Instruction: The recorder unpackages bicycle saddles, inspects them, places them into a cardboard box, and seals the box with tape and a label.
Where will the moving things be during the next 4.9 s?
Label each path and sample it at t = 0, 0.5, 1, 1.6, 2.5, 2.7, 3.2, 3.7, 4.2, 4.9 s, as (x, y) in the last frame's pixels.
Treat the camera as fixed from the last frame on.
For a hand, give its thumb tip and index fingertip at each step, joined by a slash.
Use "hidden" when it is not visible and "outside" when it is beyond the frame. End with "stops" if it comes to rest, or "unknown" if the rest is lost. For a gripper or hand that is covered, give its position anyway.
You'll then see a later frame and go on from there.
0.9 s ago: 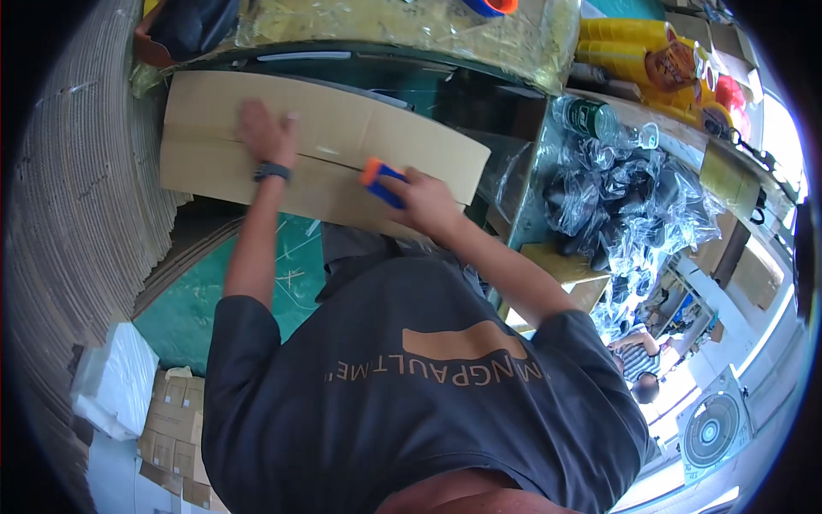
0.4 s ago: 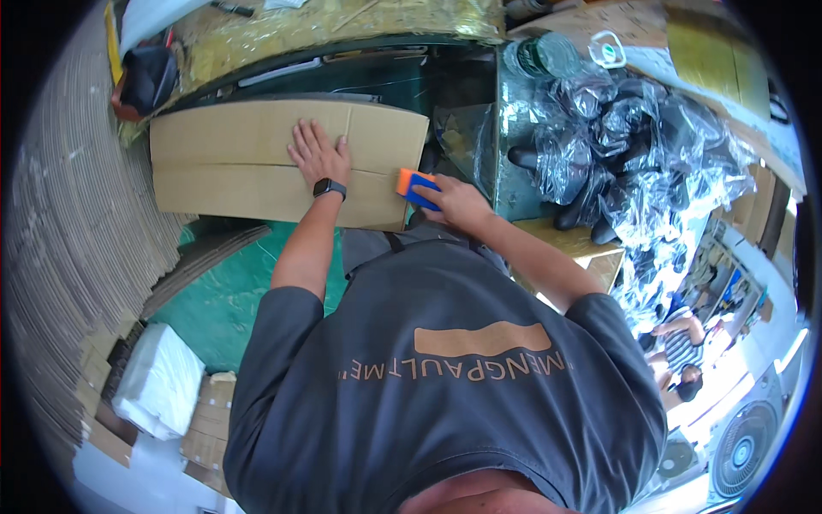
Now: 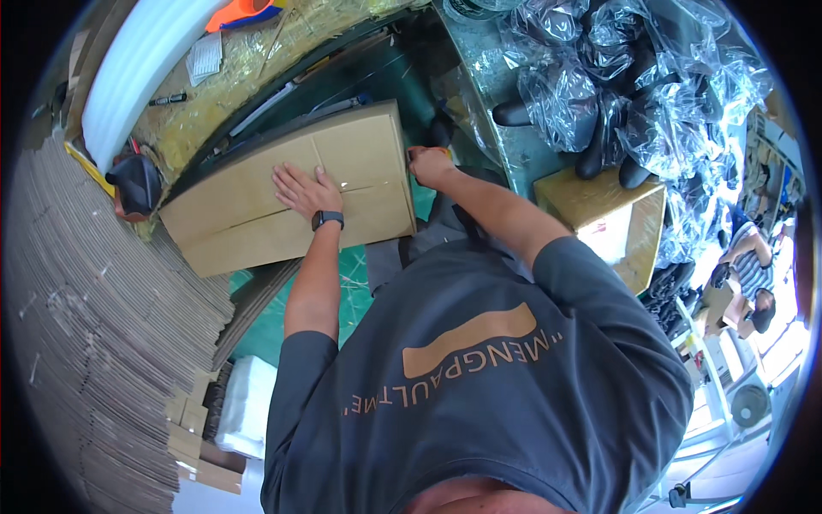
orange and blue tape dispenser: (434, 153) outside outside stops
white printed sticker label: hidden (188, 83) (191, 81) (215, 254) (392, 263) (405, 266) (412, 293) (316, 272) (404, 254) (380, 145)
left hand: (319, 167)/(285, 163) (322, 176)/(287, 172) (299, 237)/(289, 218) (232, 237)/(234, 221) (360, 259)/(344, 229) (371, 270)/(369, 258) (390, 294)/(389, 283) (312, 284)/(309, 280) (365, 261)/(373, 255) (324, 260)/(309, 238)
right hand: (421, 176)/(417, 164) (346, 6)/outside (218, 75)/(217, 57) (249, 249)/(242, 243) (388, 289)/(391, 288) (398, 291)/(400, 289) (423, 295)/(426, 291) (458, 144)/(470, 126) (397, 228)/(381, 233) (380, 129)/(383, 133)

